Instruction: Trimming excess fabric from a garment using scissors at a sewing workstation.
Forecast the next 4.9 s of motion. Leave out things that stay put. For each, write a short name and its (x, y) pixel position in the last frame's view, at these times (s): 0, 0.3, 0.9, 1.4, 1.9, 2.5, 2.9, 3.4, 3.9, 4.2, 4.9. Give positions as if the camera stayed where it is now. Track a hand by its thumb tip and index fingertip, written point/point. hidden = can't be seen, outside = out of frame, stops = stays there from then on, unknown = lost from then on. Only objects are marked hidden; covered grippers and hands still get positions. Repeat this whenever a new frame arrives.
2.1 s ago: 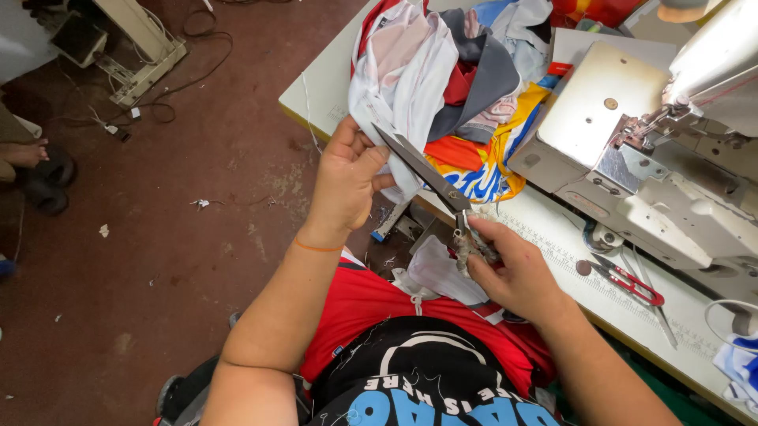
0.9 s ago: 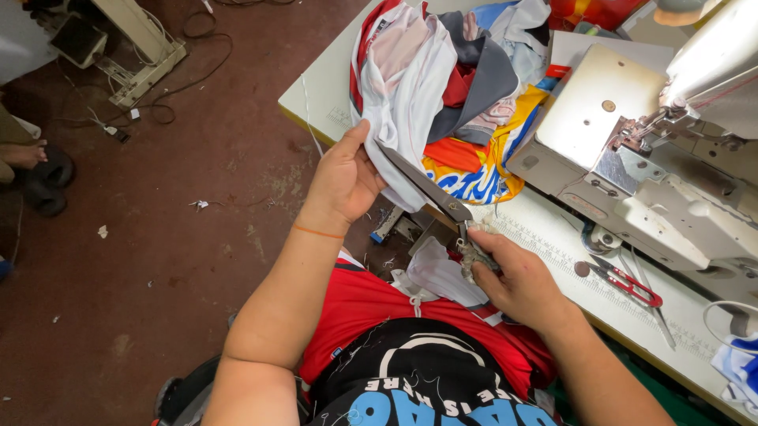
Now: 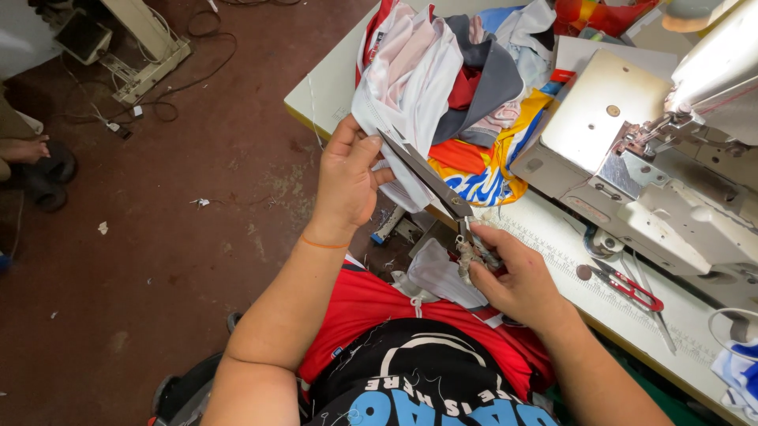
large metal tailor's scissors: (451, 199) (452, 195) (452, 195) (453, 190) (456, 199) (461, 214) (457, 214) (456, 208) (454, 207) (454, 207) (460, 214)
left hand: (376, 139)/(374, 117) (386, 141)/(382, 117) (386, 143)/(383, 117) (398, 153)/(392, 124) (376, 136)/(389, 129) (382, 130)/(386, 126) (387, 143)/(388, 123) (399, 150)/(398, 130) (401, 149)/(397, 130) (404, 149)/(402, 130) (388, 138)/(394, 128)
right hand: (469, 265)/(470, 225) (472, 259)/(473, 221) (475, 258)/(471, 222) (471, 256)/(474, 218) (476, 263)/(473, 228) (482, 279)/(479, 241) (473, 278)/(475, 240) (466, 270)/(471, 232) (465, 271)/(469, 232) (467, 271)/(470, 233) (473, 278)/(474, 243)

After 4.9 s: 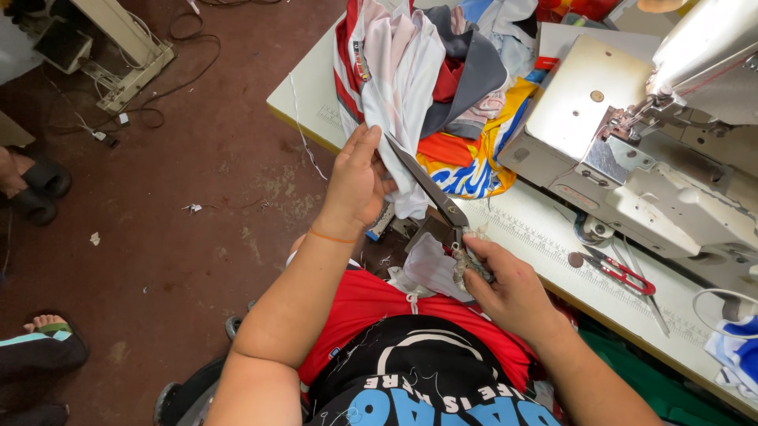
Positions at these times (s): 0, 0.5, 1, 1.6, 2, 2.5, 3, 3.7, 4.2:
left hand: (374, 134)/(379, 124) (384, 143)/(386, 126) (384, 148)/(385, 129) (389, 149)/(390, 128) (385, 145)/(387, 126) (378, 139)/(378, 120) (384, 147)/(384, 123) (385, 147)/(386, 123) (368, 133)/(370, 123)

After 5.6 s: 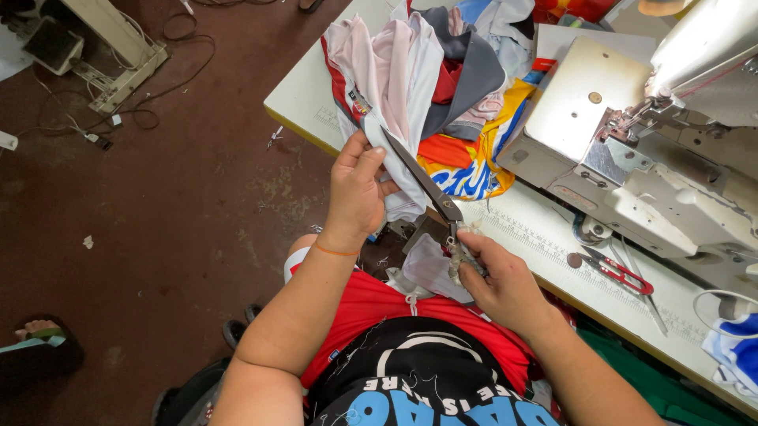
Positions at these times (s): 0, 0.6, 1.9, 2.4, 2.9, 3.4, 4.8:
left hand: (381, 151)/(382, 133) (369, 137)/(368, 121) (375, 150)/(372, 124) (375, 153)/(370, 124) (379, 152)/(373, 124) (378, 154)/(371, 125) (369, 149)/(366, 125)

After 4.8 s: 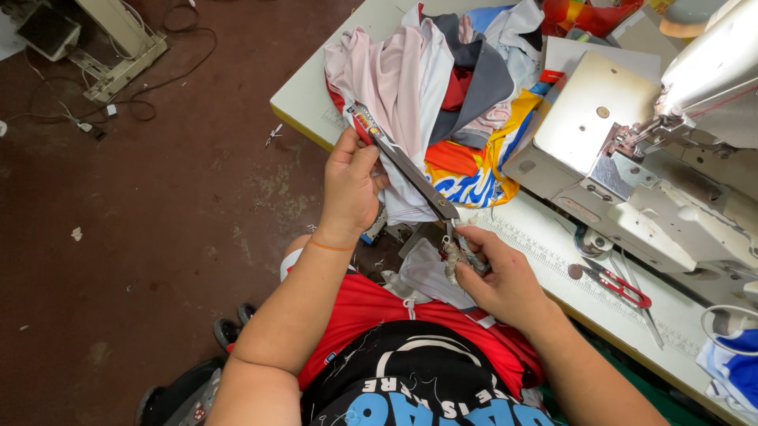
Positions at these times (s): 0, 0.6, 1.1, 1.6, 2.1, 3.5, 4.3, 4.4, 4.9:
large metal tailor's scissors: (438, 202) (434, 197) (440, 200) (436, 197) (434, 195) (431, 189) (436, 195) (436, 194) (431, 187)
left hand: (376, 153)/(373, 129) (377, 152)/(373, 127) (369, 136)/(368, 113) (378, 149)/(373, 121) (377, 149)/(371, 122) (371, 144)/(365, 113) (361, 128)/(359, 106) (364, 131)/(361, 107) (369, 137)/(367, 113)
right hand: (458, 268)/(460, 231) (455, 260)/(455, 224) (460, 260)/(455, 228) (458, 261)/(458, 225) (457, 258)/(453, 225) (455, 252)/(451, 217) (462, 258)/(455, 221) (463, 257)/(455, 221) (456, 251)/(454, 211)

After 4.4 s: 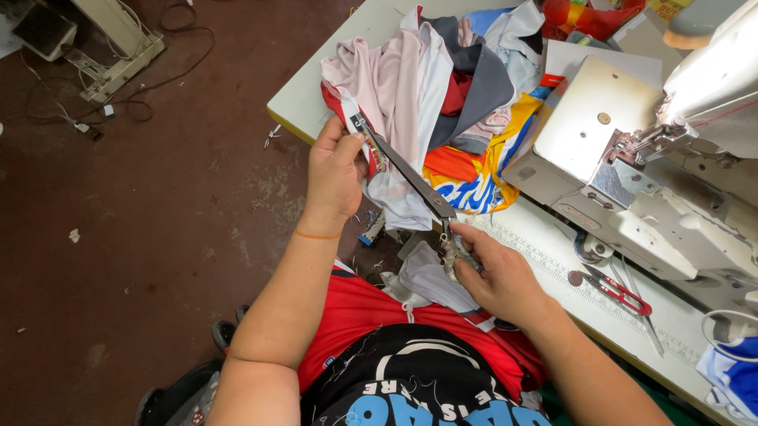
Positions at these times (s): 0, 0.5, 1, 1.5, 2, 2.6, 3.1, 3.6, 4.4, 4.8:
large metal tailor's scissors: (435, 201) (430, 194) (432, 193) (431, 193) (431, 193) (435, 203) (435, 196) (429, 187) (432, 182) (431, 181)
left hand: (362, 137)/(359, 113) (366, 143)/(364, 119) (369, 141)/(361, 108) (372, 143)/(362, 108) (370, 138)/(360, 108) (353, 130)/(347, 112) (365, 143)/(355, 106) (367, 145)/(355, 105) (382, 146)/(363, 100) (379, 146)/(358, 99)
right hand: (461, 265)/(454, 228) (455, 259)/(453, 218) (457, 256)/(450, 220) (454, 258)/(453, 217) (458, 255)/(452, 213) (460, 267)/(453, 224) (461, 262)/(457, 218) (453, 252)/(449, 209) (456, 246)/(452, 204) (455, 246)/(452, 204)

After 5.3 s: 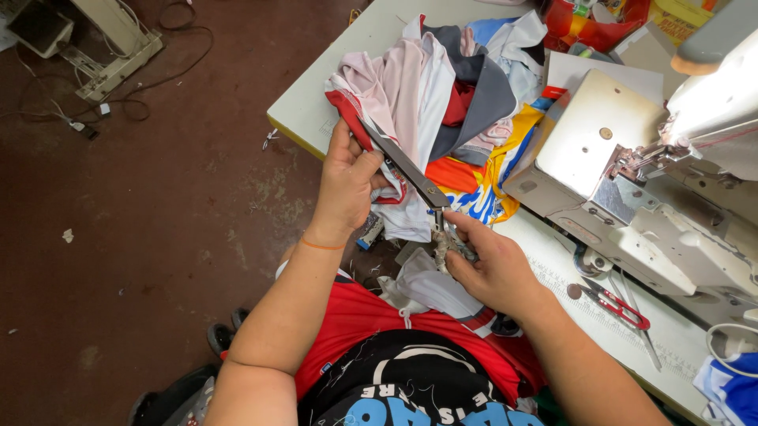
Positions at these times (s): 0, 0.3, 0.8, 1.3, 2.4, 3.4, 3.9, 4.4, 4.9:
left hand: (380, 156)/(360, 111) (376, 156)/(361, 114) (355, 127)/(352, 110) (366, 138)/(359, 115) (368, 142)/(359, 116) (351, 135)/(353, 130) (358, 141)/(358, 132) (357, 140)/(349, 121) (357, 141)/(346, 117)

